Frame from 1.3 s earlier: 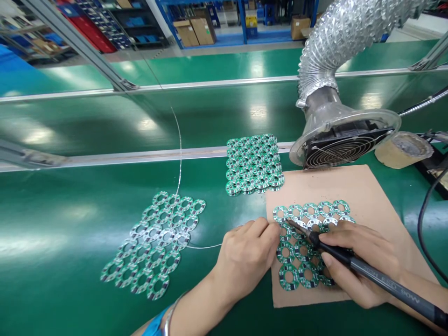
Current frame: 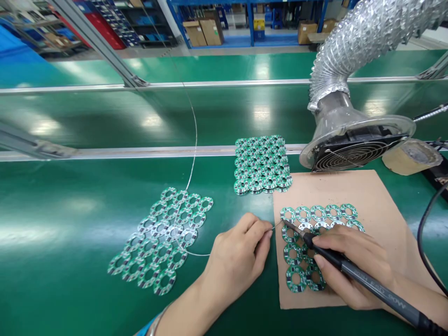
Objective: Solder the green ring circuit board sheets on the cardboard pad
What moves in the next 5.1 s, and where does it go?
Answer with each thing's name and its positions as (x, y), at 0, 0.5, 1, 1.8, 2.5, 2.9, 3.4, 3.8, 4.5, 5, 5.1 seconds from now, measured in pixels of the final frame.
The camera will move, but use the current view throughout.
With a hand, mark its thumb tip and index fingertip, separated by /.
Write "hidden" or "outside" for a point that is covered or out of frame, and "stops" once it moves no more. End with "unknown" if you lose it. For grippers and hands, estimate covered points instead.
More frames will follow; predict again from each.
black soldering iron: (354, 270) (369, 272) (393, 271) (374, 282) (373, 288) (375, 292) (376, 293) (378, 296) (379, 301) stops
thin silver solder wire: (187, 189) (188, 188) (224, 187) (222, 179) stops
left hand: (265, 232)/(272, 231) (262, 227)/(266, 228) (282, 319)/(292, 275) (277, 240)/(276, 242) (282, 239)/(279, 242) (284, 243)/(281, 245) (286, 241)/(283, 244) (286, 247)/(283, 250) (283, 249)/(284, 254) stops
right hand: (325, 253)/(315, 243) (341, 257)/(330, 246) (354, 256)/(349, 245) (342, 267)/(339, 256) (344, 273)/(339, 262) (347, 275)/(340, 265) (347, 276)/(342, 266) (350, 278)/(344, 269) (350, 283)/(342, 275) stops

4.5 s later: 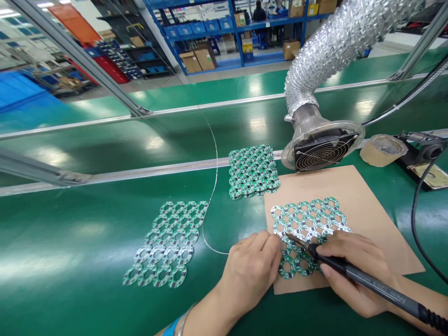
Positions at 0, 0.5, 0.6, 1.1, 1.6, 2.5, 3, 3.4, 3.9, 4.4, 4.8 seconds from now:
black soldering iron: (351, 273) (351, 273) (351, 273) (340, 275) (335, 274) (359, 281) (360, 282) (363, 284) (361, 287) (366, 290) (364, 292)
left hand: (276, 243)/(277, 248) (278, 243)/(277, 251) (278, 243)/(277, 251) (259, 242)/(263, 245) (259, 242)/(263, 246) (276, 255)/(283, 249) (277, 255)/(281, 255) (278, 256)/(283, 254) (281, 257)/(286, 252) (281, 258)/(283, 263) (282, 258)/(283, 262)
right hand: (330, 263)/(320, 255) (330, 265)/(319, 255) (331, 264)/(320, 254) (320, 266)/(310, 255) (316, 267)/(306, 256) (338, 271)/(324, 266) (338, 273)/(326, 266) (341, 273)/(329, 268) (341, 280)/(328, 273) (344, 284)/(331, 278) (342, 283)/(328, 279)

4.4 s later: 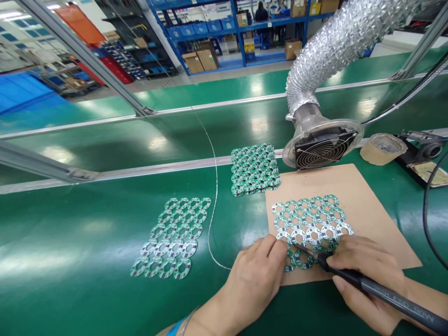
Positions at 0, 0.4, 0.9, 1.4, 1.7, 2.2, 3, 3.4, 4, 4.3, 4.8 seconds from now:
black soldering iron: (363, 282) (361, 284) (370, 281) (365, 285) (364, 284) (363, 284) (362, 285) (351, 292) (344, 291) (357, 293) (370, 301)
thin silver solder wire: (216, 191) (217, 191) (213, 191) (213, 194) (217, 197) (218, 198) (219, 197) (213, 198) (216, 198) (217, 198) (224, 197)
left hand: (281, 253)/(283, 257) (282, 253)/(284, 257) (277, 257)/(275, 250) (266, 269)/(270, 272) (269, 273)/(270, 278) (270, 275)/(267, 288) (273, 278)/(271, 288) (263, 273)/(259, 292) (264, 270)/(261, 288) (268, 273)/(267, 285) (276, 282)/(278, 282)
right hand: (343, 277)/(329, 271) (340, 276)/(326, 271) (347, 274)/(334, 267) (343, 277)/(330, 272) (342, 277)/(330, 272) (341, 279)/(328, 272) (340, 276)/(327, 271) (332, 283)/(317, 276) (324, 282)/(310, 273) (337, 285)/(323, 279) (347, 292)/(335, 290)

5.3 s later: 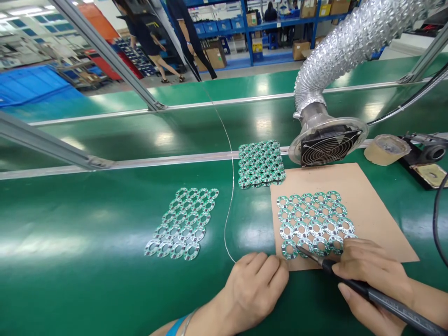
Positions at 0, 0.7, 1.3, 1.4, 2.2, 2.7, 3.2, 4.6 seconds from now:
black soldering iron: (370, 294) (369, 299) (371, 302) (371, 302) (371, 305) (367, 305) (349, 303) outside
thin silver solder wire: (232, 189) (236, 190) (237, 190) (238, 190) (240, 193) (234, 191) (231, 190) (226, 179)
green ring circuit board sheet: (316, 224) (316, 224) (316, 224) (316, 224) (316, 224) (316, 224) (316, 224) (327, 226)
left hand: (280, 270)/(284, 269) (286, 272)/(290, 266) (285, 276)/(290, 270) (286, 275)/(291, 270) (287, 282)/(292, 278) (276, 269)/(276, 276) (276, 267)/(272, 279) (298, 260)/(298, 204)
right hand: (349, 284)/(335, 281) (347, 288)/(333, 284) (348, 289)/(336, 289) (349, 289)/(335, 287) (345, 287)/(335, 292) (344, 287)/(333, 290) (332, 290)/(318, 288) (422, 175)/(430, 161)

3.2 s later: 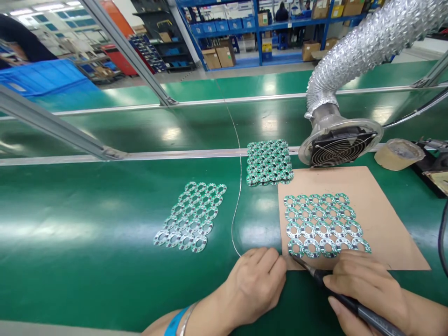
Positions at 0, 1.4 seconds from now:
black soldering iron: (357, 307) outside
thin silver solder wire: (240, 187) (236, 175)
green ring circuit board sheet: (324, 225) (339, 229)
left hand: (281, 265)/(276, 277) (302, 261)/(305, 205)
right hand: (339, 293)/(325, 290) (436, 182)/(445, 168)

